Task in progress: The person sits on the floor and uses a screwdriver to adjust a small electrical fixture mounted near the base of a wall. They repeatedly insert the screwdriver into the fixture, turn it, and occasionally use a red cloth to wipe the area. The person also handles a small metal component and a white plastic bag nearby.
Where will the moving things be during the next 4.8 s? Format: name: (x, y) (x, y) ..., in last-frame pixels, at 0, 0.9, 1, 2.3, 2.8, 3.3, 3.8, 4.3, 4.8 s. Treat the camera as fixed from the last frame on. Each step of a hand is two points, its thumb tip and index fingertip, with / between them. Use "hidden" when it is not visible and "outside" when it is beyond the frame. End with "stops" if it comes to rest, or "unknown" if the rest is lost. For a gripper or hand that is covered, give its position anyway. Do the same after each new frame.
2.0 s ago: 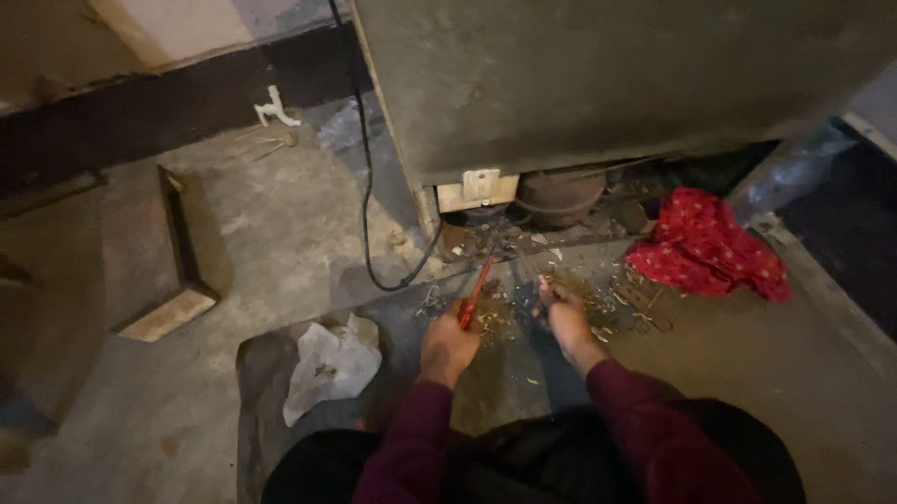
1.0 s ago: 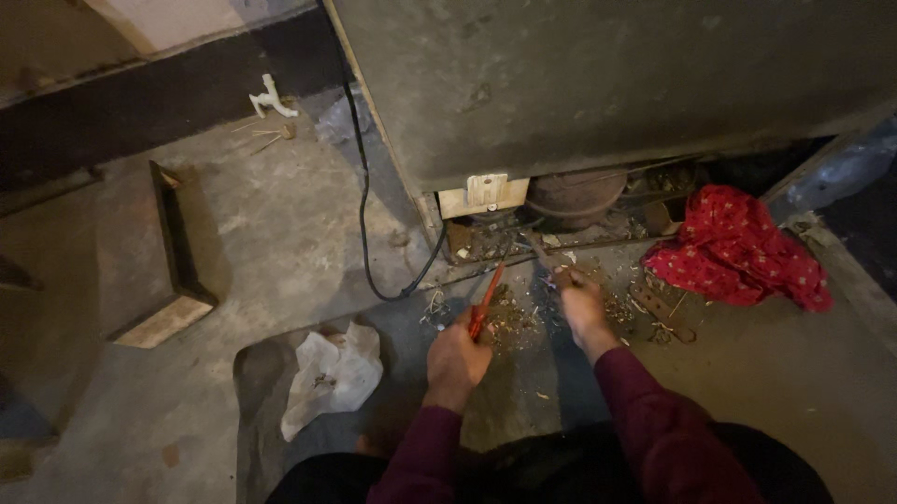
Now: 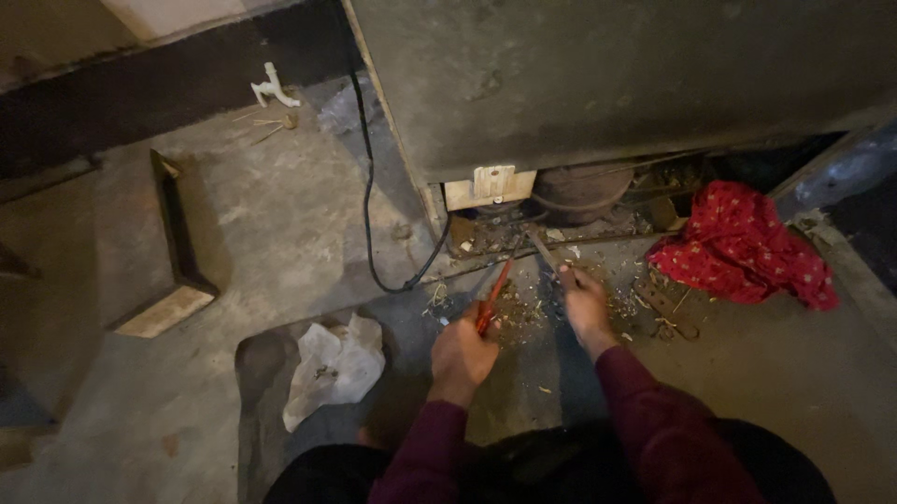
red-handled screwdriver: (495, 291) (507, 287) (507, 286) (520, 279) (524, 277) (533, 266) (484, 304) (493, 304) (487, 295)
left hand: (497, 326)/(486, 310) (503, 318)/(492, 298) (503, 313)/(493, 296) (520, 318)/(510, 323) (521, 314)/(515, 313) (537, 296)/(524, 306) (483, 348)/(473, 338) (494, 338)/(481, 329) (489, 331)/(475, 301)
right hand: (566, 272)/(554, 279) (575, 265)/(571, 267) (576, 265)/(571, 267) (570, 268)/(563, 261) (570, 273)/(567, 279) (541, 270)/(529, 278) (562, 264)/(556, 270) (574, 262)/(573, 261) (537, 273)/(534, 286)

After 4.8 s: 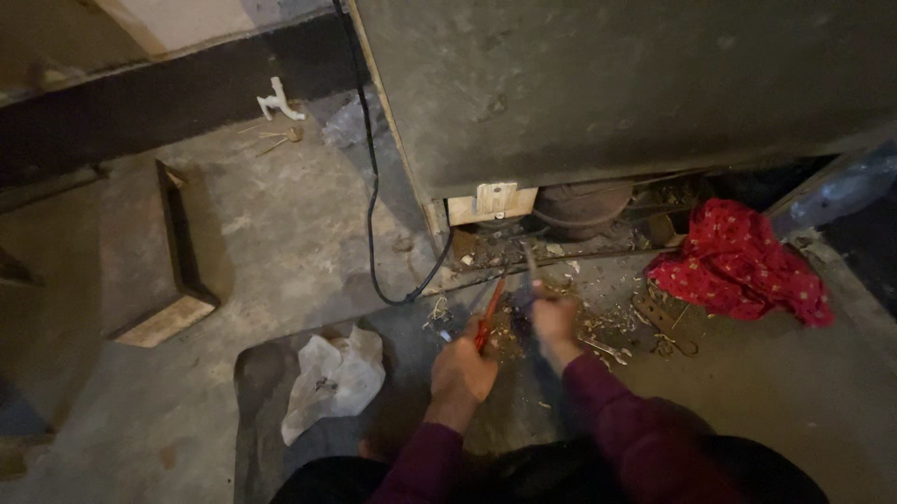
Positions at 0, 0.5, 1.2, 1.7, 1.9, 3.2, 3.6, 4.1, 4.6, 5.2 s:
red-handled screwdriver: (491, 308) (486, 310) (469, 301) (477, 292) (490, 292) (484, 282) (486, 278) (459, 318) (463, 318) (471, 319)
dark metal scissors: (534, 274) (544, 277) (599, 276) (570, 256) (566, 252) (544, 254) (544, 246) (578, 297) (605, 305) (601, 310)
left hand: (492, 345)/(478, 314) (487, 341)/(473, 311) (463, 330)/(465, 337) (469, 321)/(471, 328) (477, 325)/(478, 330) (465, 305)/(468, 313) (463, 298)/(464, 305) (434, 346)/(428, 347) (462, 361)/(454, 317) (469, 356)/(463, 329)
right hand: (539, 285)/(535, 298) (555, 292)/(548, 293) (605, 281)/(615, 292) (589, 273)/(595, 277) (589, 270)/(597, 272) (571, 266)/(578, 265) (555, 258)/(558, 253) (595, 304)/(599, 296) (614, 315)/(619, 310) (609, 312)/(613, 305)

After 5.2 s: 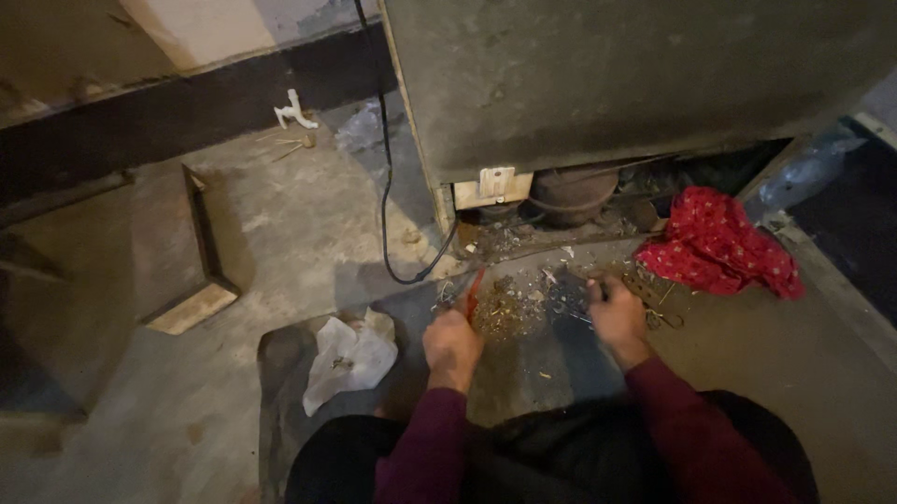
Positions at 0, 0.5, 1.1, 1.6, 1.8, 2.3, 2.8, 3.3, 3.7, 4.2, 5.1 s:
red-handled screwdriver: (472, 294) (497, 300) (497, 304) (498, 305) (498, 304) (499, 305) (501, 305) (501, 305) (503, 304) (511, 305) (503, 307)
dark metal scissors: (586, 284) (584, 284) (580, 285) (565, 287) (562, 292) (563, 298) (565, 301) (561, 301) (561, 299) (559, 295) (557, 289)
left hand: (471, 327)/(465, 303) (490, 335)/(489, 309) (490, 339)/(492, 300) (488, 342)/(493, 304) (488, 342)/(492, 303) (489, 343)/(492, 307) (493, 340)/(494, 312) (493, 340)/(493, 303) (492, 343)/(493, 307) (497, 364)/(510, 327) (501, 340)/(490, 325)
right hand: (592, 284)/(596, 281) (594, 278)/(594, 273) (593, 281)/(593, 278) (564, 293)/(570, 284) (560, 300)/(563, 283) (573, 330)/(578, 327) (571, 317)/(582, 323) (568, 320)/(570, 310) (564, 307)/(569, 309) (566, 307)/(577, 308) (568, 295)/(572, 299)

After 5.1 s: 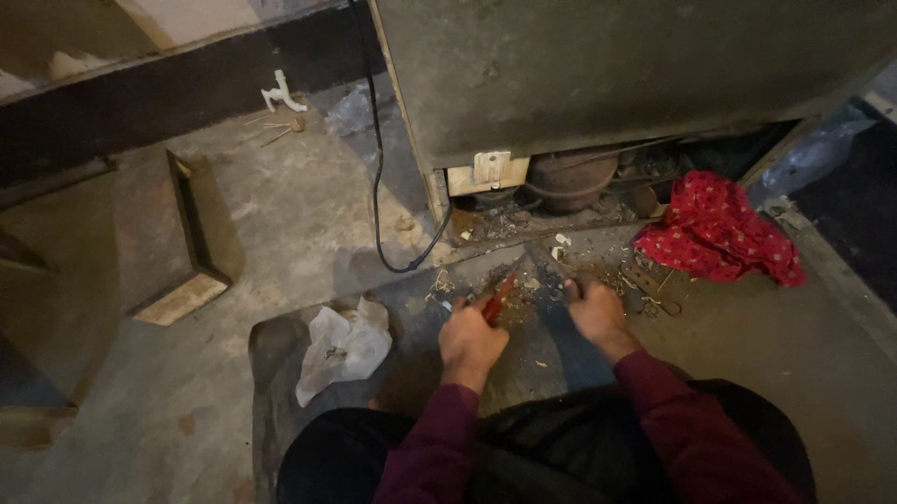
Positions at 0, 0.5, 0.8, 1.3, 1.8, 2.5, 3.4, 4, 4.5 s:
left hand: (499, 328)/(487, 312) (491, 320)/(487, 286) (492, 317)/(483, 284) (495, 319)/(486, 289) (499, 314)/(489, 293) (497, 326)/(491, 332) (497, 319)/(476, 302) (506, 310)/(493, 312) (506, 311)/(490, 302)
right hand: (568, 281)/(572, 285) (568, 282)/(570, 281) (571, 284)/(574, 283) (559, 299)/(565, 270) stops

